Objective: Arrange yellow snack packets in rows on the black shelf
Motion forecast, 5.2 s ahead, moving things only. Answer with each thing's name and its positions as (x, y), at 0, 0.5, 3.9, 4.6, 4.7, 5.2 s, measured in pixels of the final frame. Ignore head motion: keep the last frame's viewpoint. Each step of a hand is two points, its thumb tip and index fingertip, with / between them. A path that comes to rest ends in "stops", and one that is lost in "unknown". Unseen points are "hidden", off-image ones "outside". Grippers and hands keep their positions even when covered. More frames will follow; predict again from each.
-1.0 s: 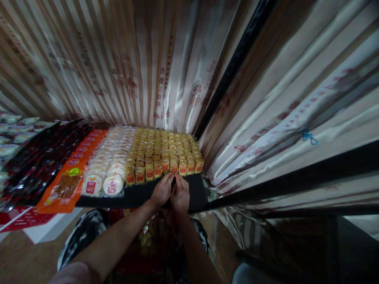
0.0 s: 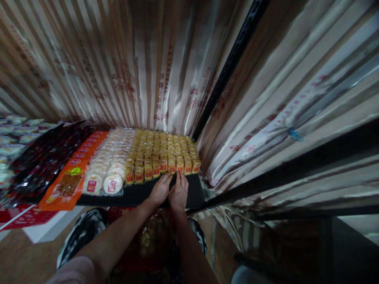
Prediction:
yellow snack packet with red label: hidden hidden (132, 236) (150, 218) (152, 215) (159, 181)
left hand: (167, 183)/(173, 176) (172, 195)/(176, 192) (136, 222)/(136, 230) (149, 216)/(149, 213) (148, 211)/(149, 204) (158, 181)/(161, 174)
right hand: (177, 185)/(177, 171) (176, 194)/(171, 182) (138, 237)/(137, 227) (155, 223)/(157, 211) (160, 220)/(162, 208) (167, 201)/(166, 189)

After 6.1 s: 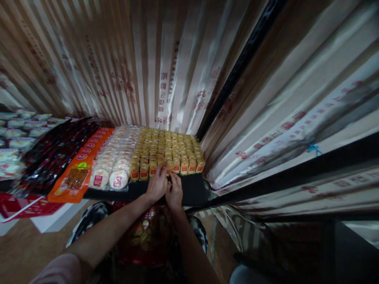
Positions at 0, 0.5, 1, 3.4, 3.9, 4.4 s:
left hand: (165, 177)/(169, 166) (165, 182)/(170, 172) (162, 186)/(170, 182) unknown

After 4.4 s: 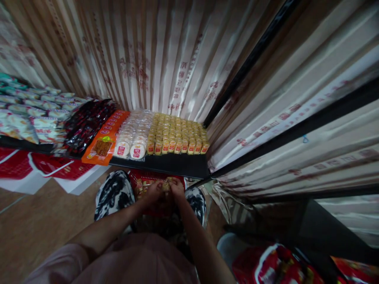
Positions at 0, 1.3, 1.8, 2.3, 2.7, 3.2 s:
yellow snack packet with red label: (167, 185) (175, 167) (189, 161) (186, 150) stops
left hand: (164, 190)/(166, 185) (170, 169)/(174, 171) (180, 169)/(179, 171) (179, 162)/(185, 156) (178, 161)/(183, 151) (179, 162)/(185, 154)
right hand: (169, 181)/(171, 179) (181, 170)/(180, 169) (189, 163)/(190, 161) (188, 154)/(190, 147) (188, 153)/(189, 152) (191, 155)/(188, 151)

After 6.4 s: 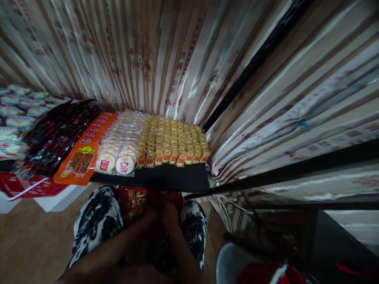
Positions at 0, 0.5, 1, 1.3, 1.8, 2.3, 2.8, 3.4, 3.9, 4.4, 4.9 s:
yellow snack packet with red label: hidden hidden (159, 207) (164, 204) (171, 200) (174, 192) (183, 184) (188, 170) (194, 163) (208, 162) (208, 159)
right hand: (164, 203)/(160, 201) (165, 200)/(162, 202) (164, 207)/(166, 199) (172, 202)/(173, 201) (184, 200)/(181, 199) (186, 195)/(185, 185) (194, 186)/(190, 185) (193, 184)/(192, 177) (194, 177)/(194, 169) (204, 175)/(207, 166) (202, 173)/(207, 162)

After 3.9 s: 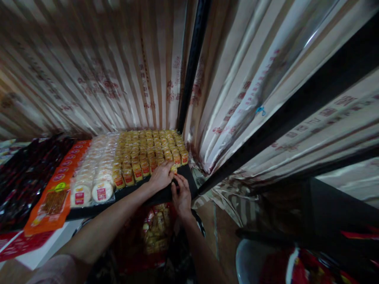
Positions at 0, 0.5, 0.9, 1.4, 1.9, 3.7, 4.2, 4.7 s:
yellow snack packet with red label: (174, 168) (187, 163) stops
left hand: (172, 172)/(177, 164) (188, 165)/(193, 160) (187, 161)/(190, 155) (187, 168)/(189, 162) (177, 188)/(183, 184) unknown
right hand: (175, 183)/(173, 174) (184, 178)/(186, 167) (184, 176)/(186, 164) unknown

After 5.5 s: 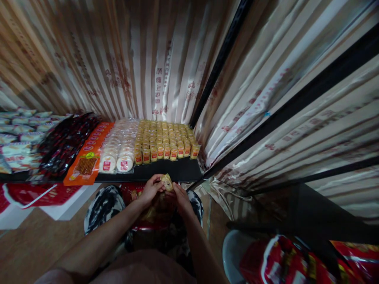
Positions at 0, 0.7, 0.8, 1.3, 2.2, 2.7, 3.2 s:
yellow snack packet with red label: (167, 183) (178, 175) (179, 174) (182, 168) (190, 155) (192, 152) (191, 152)
left hand: (167, 181)/(165, 177) (174, 175)/(176, 174) (176, 176)/(177, 174) (178, 165)/(179, 160) (189, 153)/(192, 151) (192, 151)/(195, 150) (192, 151)/(195, 150)
right hand: (173, 183)/(171, 183) (183, 173)/(185, 166) (184, 171)/(186, 164) (186, 170)/(187, 163) (189, 160)/(192, 158) (191, 161)/(192, 155) (189, 163)/(191, 155)

